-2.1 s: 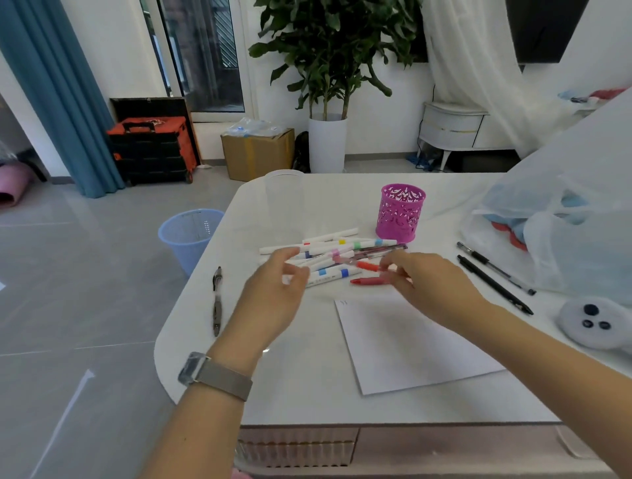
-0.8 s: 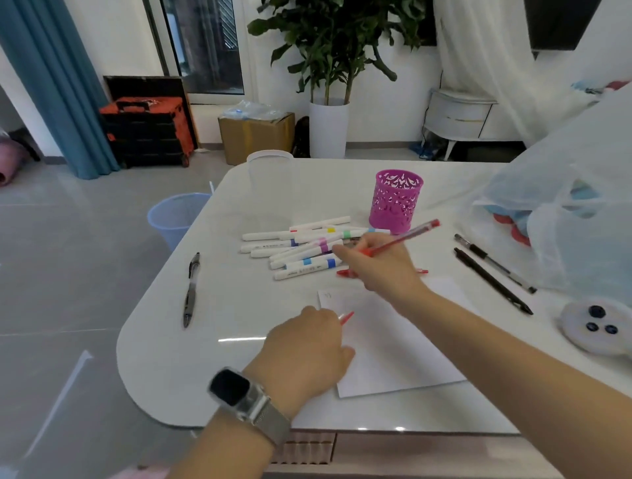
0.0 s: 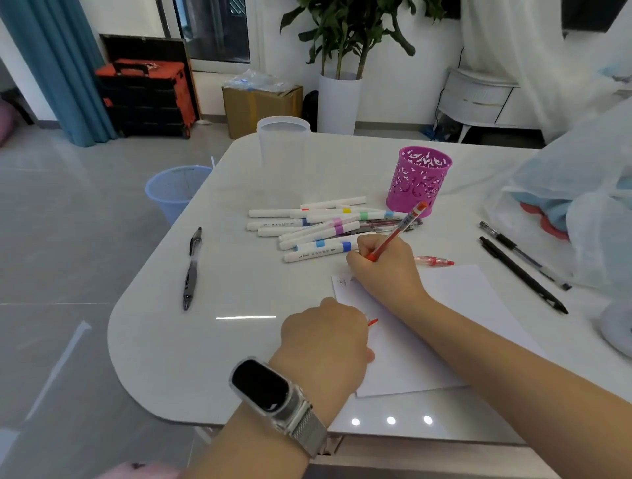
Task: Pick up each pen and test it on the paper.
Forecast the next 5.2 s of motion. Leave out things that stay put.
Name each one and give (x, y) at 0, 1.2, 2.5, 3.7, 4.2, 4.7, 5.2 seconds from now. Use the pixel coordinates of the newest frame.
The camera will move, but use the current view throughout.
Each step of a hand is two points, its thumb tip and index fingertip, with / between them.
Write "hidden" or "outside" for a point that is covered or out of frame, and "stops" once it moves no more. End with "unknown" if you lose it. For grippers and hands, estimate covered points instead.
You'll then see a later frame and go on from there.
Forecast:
red gel pen with clear barrel: (395, 235) (550, 270) (443, 253) (515, 279) stops
pen cap with red clip: (371, 323) (405, 277) (397, 268) hidden hidden hidden hidden
red retractable pen: (423, 261) (423, 261) (423, 261) (405, 258) (480, 196) (549, 260) (496, 266)
left hand: (370, 339)/(347, 326) (398, 278)/(400, 279) (381, 251)/(388, 289) (350, 302)/(341, 307) (358, 309)/(359, 296) (364, 347)/(378, 301) (366, 348)/(381, 300)
right hand: (358, 255)/(371, 264) (507, 241)/(483, 268) (480, 231)/(487, 249) (424, 253)/(424, 248) (486, 192)/(477, 205) (558, 185)/(554, 238) (468, 224)/(444, 233)

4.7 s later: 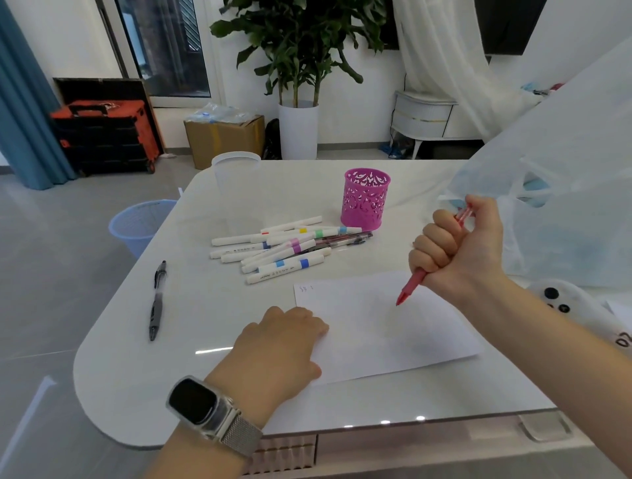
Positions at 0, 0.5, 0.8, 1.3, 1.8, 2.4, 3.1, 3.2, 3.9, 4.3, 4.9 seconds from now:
red retractable pen: (434, 257) (400, 266) (369, 250) (356, 256) (348, 259) (350, 257) (407, 246) (408, 255) (416, 257) (429, 258) (439, 277)
left hand: (322, 353)/(333, 309) (323, 353)/(335, 308) (327, 345)/(334, 309) (322, 344)/(333, 309) (325, 343)/(331, 313) (327, 344)/(331, 312) (324, 343)/(330, 318) (325, 339)/(326, 318) (323, 321)/(320, 309) (324, 324)/(312, 302) (320, 351)/(318, 310)
right hand: (458, 195)/(461, 238) (397, 233)/(375, 243) (350, 241)/(346, 251) (325, 267)/(339, 278) (317, 272)/(330, 284) (322, 275)/(334, 283) (386, 198)/(393, 217) (419, 183)/(417, 234) (409, 257)/(398, 241) (431, 258)/(427, 258) (364, 256)/(347, 235)

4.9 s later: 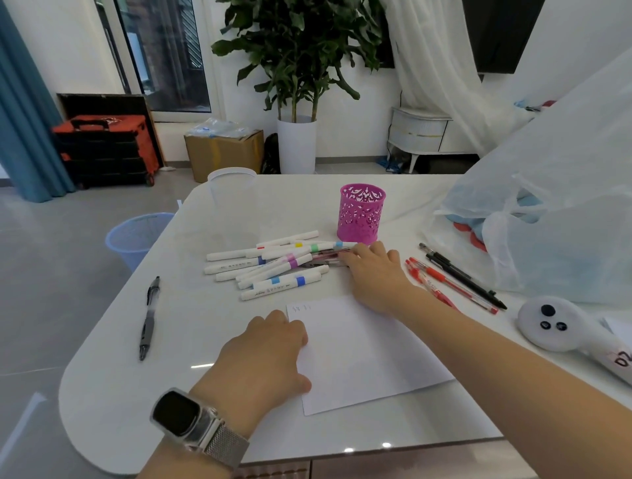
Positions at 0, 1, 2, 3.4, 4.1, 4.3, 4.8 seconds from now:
black retractable pen: (326, 262) (402, 265) (369, 271) (369, 264) (394, 277) (393, 284) (412, 255)
right hand: (360, 272)/(343, 250) (417, 208)/(423, 245) (333, 265)/(332, 269) (322, 271)/(339, 282) (409, 199)/(408, 256) (397, 212)/(412, 258) (405, 254)/(384, 219)

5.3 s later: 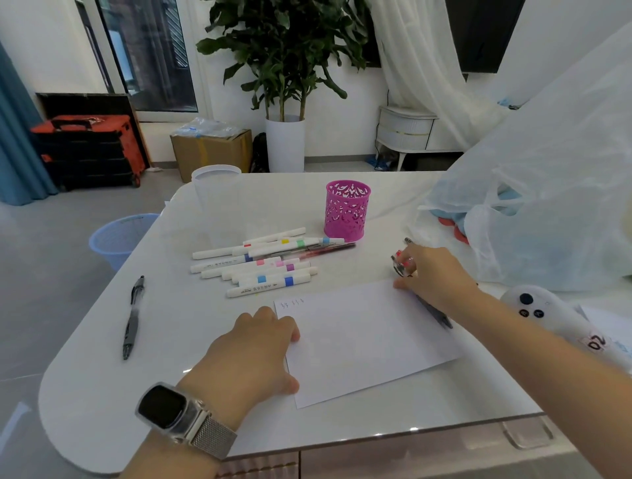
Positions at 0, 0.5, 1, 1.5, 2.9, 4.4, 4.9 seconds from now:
dark red pen: (320, 251) (320, 251) (321, 258) (295, 245) (359, 262) (343, 259) (435, 231)
clear pen cap: hidden hidden (292, 258) (263, 259) hidden hidden hidden
left hand: (303, 374)/(306, 325) (305, 373)/(304, 326) (312, 332)/(301, 329) (276, 263)/(268, 241) (290, 305)/(274, 329) (310, 361)/(289, 367) (304, 304)/(305, 319)
right hand: (395, 281)/(399, 266) (360, 263)/(342, 240) (349, 255)/(351, 253) (328, 235)/(324, 240) (325, 265)/(332, 271) (320, 269)/(333, 277) (353, 233)/(362, 239)

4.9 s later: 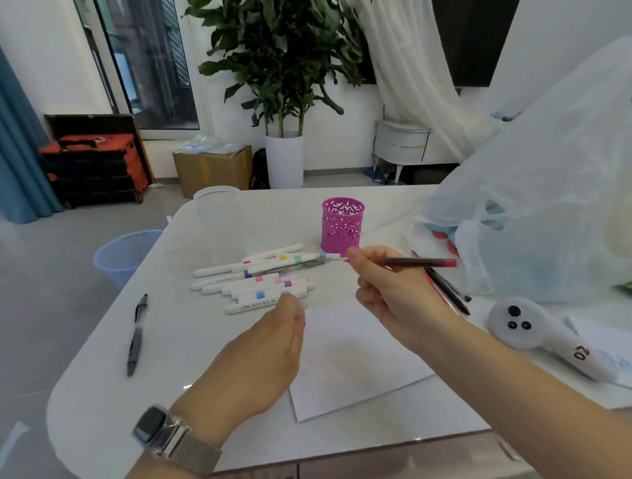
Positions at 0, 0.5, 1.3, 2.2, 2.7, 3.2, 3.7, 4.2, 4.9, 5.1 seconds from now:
dark red pen: (402, 262) (389, 283) (362, 300) (362, 289) (321, 322) (413, 298) hidden hidden hidden hidden
clear pen cap: hidden (309, 292) (293, 299) (304, 295) (285, 314) hidden hidden hidden hidden hidden
gray translucent retractable pen: (294, 267) (294, 267) (294, 267) (294, 267) (294, 267) (294, 267) (294, 267) (294, 267) (313, 281) (349, 264)
white marker with light blue band: (319, 257) (319, 257) (319, 257) (319, 257) (319, 257) (319, 257) (319, 257) (295, 253) (308, 256) (308, 256)
left hand: (300, 320)/(300, 335) (309, 291)/(317, 296) (303, 292)/(313, 300) (297, 281)/(312, 299) (291, 298)/(291, 309) (286, 328)/(281, 331) (280, 332)/(281, 336) (292, 320)/(302, 309) (298, 348)/(304, 333) (295, 355)/(301, 338)
right hand: (345, 253)/(353, 258) (359, 269)/(348, 284) (333, 283)/(337, 311) (316, 293)/(318, 295) (345, 327)/(350, 333) (419, 304)/(422, 302) (351, 287)/(330, 271) (322, 275)/(301, 255) (350, 285)/(327, 259) (355, 284)/(362, 225)

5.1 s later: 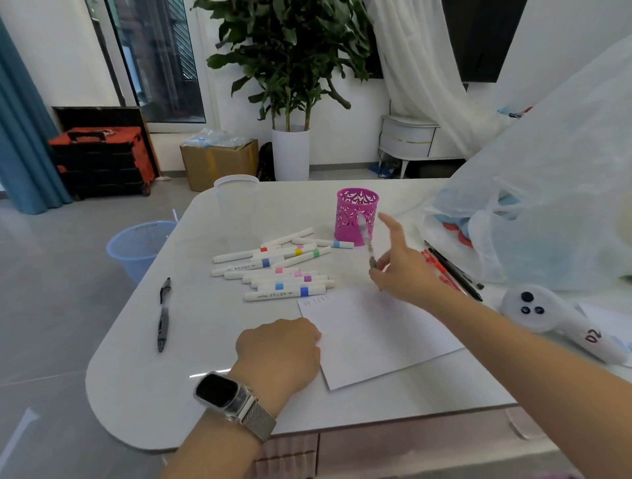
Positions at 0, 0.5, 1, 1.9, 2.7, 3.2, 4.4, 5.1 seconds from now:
gray translucent retractable pen: (369, 249) (372, 260) (384, 262) (355, 267) (395, 253) (408, 278) (413, 271) (440, 290)
white marker with blue band: (284, 293) (284, 293) (284, 293) (284, 293) (284, 293) (284, 293) (284, 293) (316, 262)
left hand: (317, 334)/(321, 320) (341, 356)/(329, 322) (342, 360)/(344, 323) (328, 351)/(339, 320) (331, 349)/(338, 322) (296, 302)/(309, 306) (272, 295)/(272, 271) (291, 274)/(292, 272)
right hand: (371, 270)/(379, 214) (355, 279)/(381, 213) (351, 263)/(360, 258) (330, 286)/(341, 290) (349, 245)/(358, 259) (421, 207)/(415, 255) (425, 289)/(408, 279) (350, 281)/(348, 238)

